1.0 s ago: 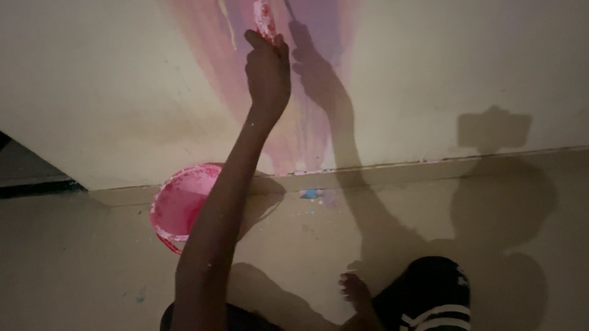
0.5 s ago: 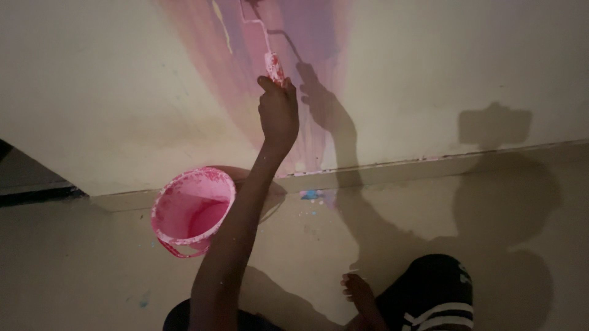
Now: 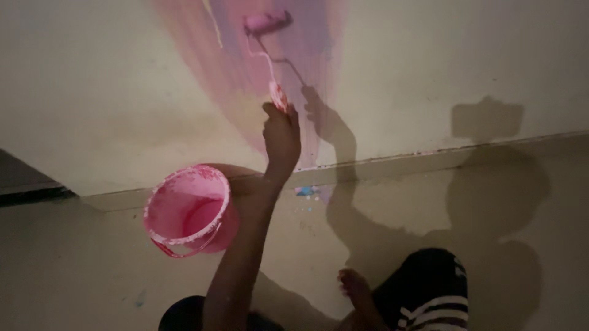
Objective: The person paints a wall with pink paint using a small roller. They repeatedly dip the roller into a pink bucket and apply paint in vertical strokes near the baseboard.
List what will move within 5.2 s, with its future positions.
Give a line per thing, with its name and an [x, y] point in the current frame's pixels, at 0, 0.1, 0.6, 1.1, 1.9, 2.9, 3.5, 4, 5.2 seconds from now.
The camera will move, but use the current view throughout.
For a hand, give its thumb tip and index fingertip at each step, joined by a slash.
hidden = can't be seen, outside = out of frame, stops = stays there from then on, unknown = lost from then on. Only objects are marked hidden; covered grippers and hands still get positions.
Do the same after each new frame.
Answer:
small pink paint roller: [272, 72] [271, 74] [283, 119] [293, 154] [296, 170] [307, 197] [304, 185] [304, 197] [305, 171]
left hand: [293, 108]/[278, 113] [291, 111]/[276, 116] [298, 149]/[285, 153] [308, 179]/[297, 183] [309, 197]/[298, 200] [319, 222]/[310, 225] [314, 211]/[304, 212] [315, 216]/[309, 219] [323, 273]/[318, 262]
right hand: [337, 264]/[334, 265] [337, 261]/[332, 263] [334, 260]/[332, 266] [338, 266]/[334, 269] [423, 275]/[433, 261] [438, 266]/[449, 258] [438, 265]/[447, 258] [310, 215]/[298, 219] [310, 191]/[303, 200]

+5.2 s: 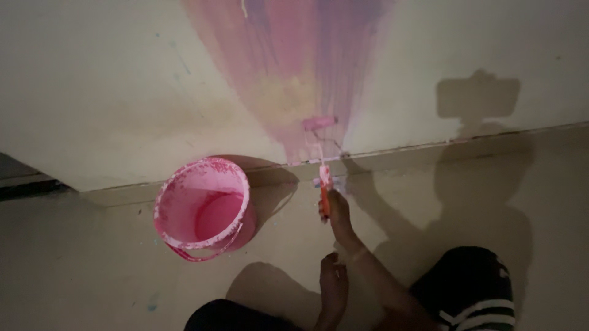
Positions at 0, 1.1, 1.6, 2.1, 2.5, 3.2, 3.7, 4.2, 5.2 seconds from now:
small pink paint roller: [323, 160] [332, 116] [331, 132] [341, 32] [341, 96] [339, 77] outside [335, 69] [341, 79]
left hand: [340, 266]/[334, 254] [337, 264]/[336, 253] [337, 260]/[339, 252] [338, 261]/[341, 254] [340, 255]/[341, 247] [337, 250]/[339, 243] [336, 247]/[341, 242] [341, 248]/[343, 243] [341, 250]/[342, 243]
right hand: [329, 182]/[320, 191] [328, 148]/[339, 146] [322, 161]/[330, 162] [327, 84]/[334, 80] [330, 131]/[337, 129] [329, 110]/[339, 109] [316, 2]/[323, 9] [326, 103]/[332, 107] [330, 114]/[338, 113]

